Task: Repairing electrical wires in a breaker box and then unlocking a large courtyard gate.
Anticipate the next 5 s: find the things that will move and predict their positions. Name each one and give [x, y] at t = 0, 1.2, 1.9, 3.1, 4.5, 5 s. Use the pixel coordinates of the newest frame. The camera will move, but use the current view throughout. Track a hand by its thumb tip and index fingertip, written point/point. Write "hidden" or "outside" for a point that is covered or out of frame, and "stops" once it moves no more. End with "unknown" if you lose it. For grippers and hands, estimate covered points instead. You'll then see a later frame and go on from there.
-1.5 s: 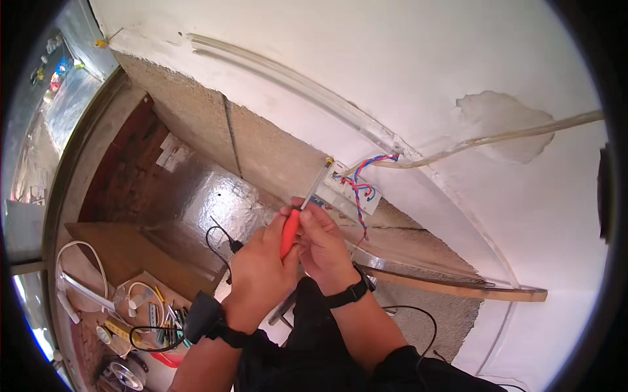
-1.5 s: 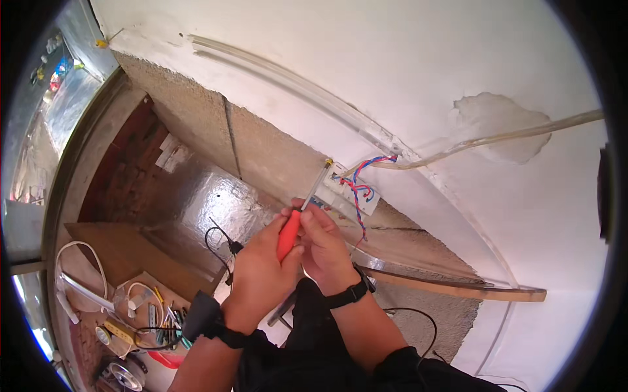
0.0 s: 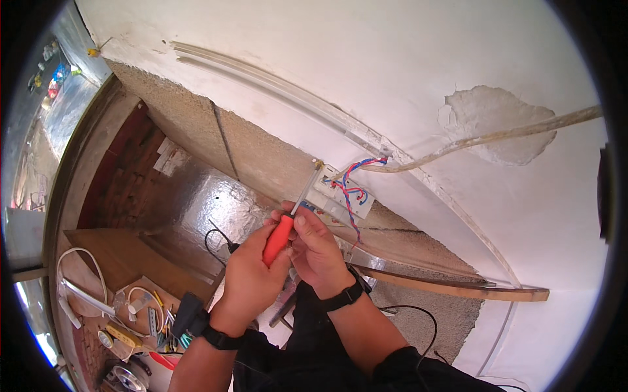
red-handled screwdriver: [285, 224] hidden [229, 372] [253, 339] [267, 286] [274, 297]
yellow wall plug: hidden hidden [161, 294] [223, 290] [346, 242] [358, 204]
left hand: [289, 251]/[275, 228] [243, 338]/[235, 326] [236, 374]/[234, 369] [260, 343]/[259, 339] [273, 296]/[264, 285] [283, 305]/[271, 296]
right hand: [301, 216]/[285, 207] [227, 348]/[217, 340] [174, 299]/[176, 293] [231, 289]/[229, 284] [348, 236]/[349, 228] [346, 205]/[355, 190]

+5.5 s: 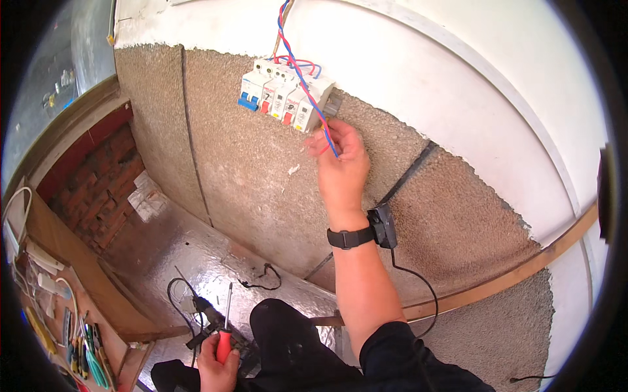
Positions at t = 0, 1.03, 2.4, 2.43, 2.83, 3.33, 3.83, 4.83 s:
red-handled screwdriver: [225, 337] [233, 339] [226, 344] [226, 344] [229, 342] [226, 342] [185, 222] [233, 82]
left hand: [238, 352]/[220, 336] [245, 354]/[231, 338] [238, 361]/[224, 344] [238, 361]/[223, 344] [241, 358]/[227, 341] [240, 358]/[225, 341] [204, 239]/[191, 220] [254, 100]/[247, 89]
right hand: [317, 136]/[323, 127] [327, 130]/[328, 126] [334, 126]/[335, 126] [333, 127]/[335, 126] [328, 127]/[336, 128] [329, 132]/[335, 131] [326, 146]/[334, 126] [319, 147]/[336, 115]

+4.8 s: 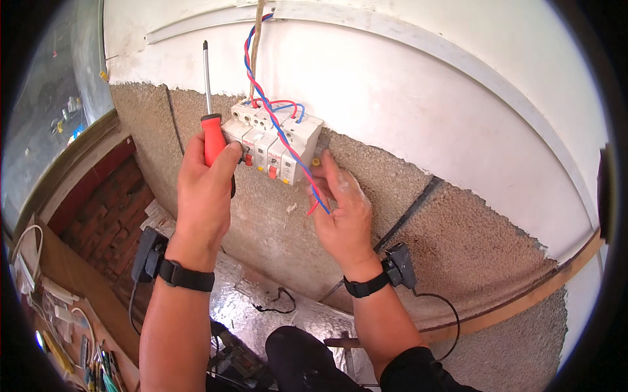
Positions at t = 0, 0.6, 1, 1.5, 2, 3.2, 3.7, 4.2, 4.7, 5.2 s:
red-handled screwdriver: [212, 127] [203, 144] [198, 219] [210, 242] [221, 244] [226, 305] [239, 311] [231, 330] [207, 378] [200, 374]
yellow wall plug: [316, 162] hidden hidden hidden hidden hidden [312, 170] [299, 184] stops
left hand: [235, 146]/[229, 132] [225, 160]/[217, 144] [213, 232]/[205, 214] [222, 257]/[216, 239] [233, 260]/[227, 242] [246, 324]/[233, 301] [259, 330]/[246, 307] [250, 348]/[235, 328] outside/[202, 375] [88, 367]/[86, 363]
right hand: [311, 189]/[327, 151] [318, 189]/[322, 163] [334, 181]/[338, 169] [341, 178]/[344, 162] [345, 179]/[344, 167] [322, 177]/[325, 163] [316, 178]/[319, 160] [303, 209]/[302, 196] [201, 362]/[197, 365] [188, 355]/[190, 358]

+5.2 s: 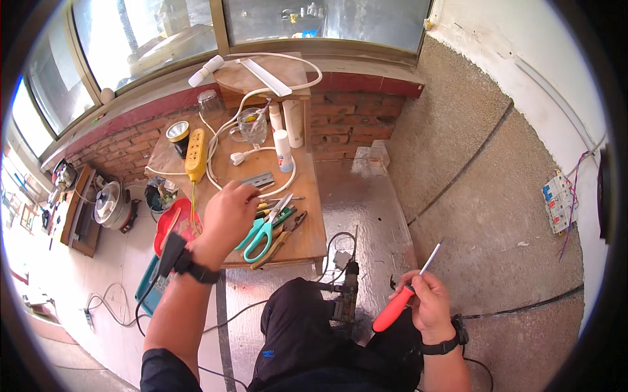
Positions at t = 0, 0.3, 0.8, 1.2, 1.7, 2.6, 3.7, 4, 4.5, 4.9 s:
red-handled screwdriver: [402, 297] [396, 295] [396, 291] [394, 292] [381, 315] [369, 321] [406, 317] [412, 317] [470, 301] [508, 276]
metal screw: [298, 199] [298, 199] [298, 199] [326, 239] [366, 297] [466, 261] [482, 272] [485, 273] [518, 266] [543, 245]
left hand: [256, 200]/[255, 195] [290, 188]/[285, 186] [284, 189]/[281, 187] [319, 215]/[314, 212] [364, 300]/[364, 301] [363, 340]/[365, 327] [400, 331]/[401, 321] [403, 322]/[406, 323] [467, 302]/[458, 314] [505, 278]/[498, 287]
right hand: [419, 277]/[406, 280] [410, 276]/[397, 279] [410, 273]/[397, 276] [406, 273]/[394, 274] [374, 290]/[368, 287] [481, 254]/[475, 252] [481, 273]/[478, 269] [483, 273]/[479, 268] [517, 265]/[514, 261] [544, 245]/[538, 241]

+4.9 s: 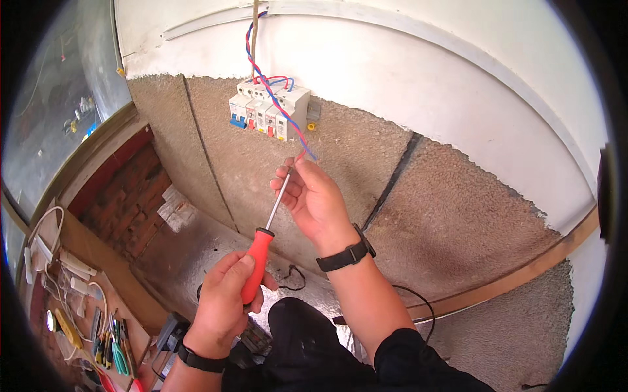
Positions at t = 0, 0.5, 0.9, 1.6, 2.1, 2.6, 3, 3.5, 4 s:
red-handled screwdriver: [261, 245] [265, 220] [268, 206] [266, 187] [261, 180] [264, 184] [262, 188] [268, 184] [264, 189]
metal screw: [291, 166] [296, 148] [305, 138] [305, 132] [309, 130] stops
left hand: [248, 257]/[264, 262] [252, 231]/[267, 241] [253, 216]/[266, 228] [251, 211]/[255, 210] [263, 205]/[240, 185] [256, 217]/[245, 208] [255, 210]/[239, 192] [267, 211]/[255, 186] [243, 204]/[244, 205]
right hand: [303, 160]/[292, 164] [307, 140]/[295, 146] [313, 137]/[297, 141] [288, 155]/[269, 161] [290, 147]/[271, 153] [295, 147]/[281, 153] [289, 146]/[282, 149] [304, 139]/[287, 146] [298, 143]/[282, 149]

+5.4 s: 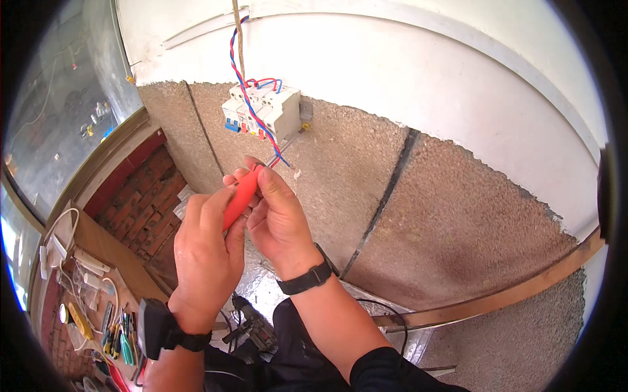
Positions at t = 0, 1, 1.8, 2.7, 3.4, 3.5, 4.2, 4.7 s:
red-handled screwdriver: [248, 183] [253, 181] [256, 180] [258, 177] [256, 173] [254, 177] [254, 172] [260, 175]
left hand: [242, 211]/[229, 186] [249, 209]/[239, 195] [246, 212]/[235, 188] [248, 207]/[241, 194] [253, 198]/[238, 174] [238, 188]/[229, 178] [225, 178]/[247, 182] [252, 205]/[249, 192]
right hand: [269, 171]/[248, 163] [280, 168]/[260, 164] [281, 162]/[260, 160] [278, 163]/[259, 161] [277, 162]/[260, 160] [281, 161]/[263, 161] stops

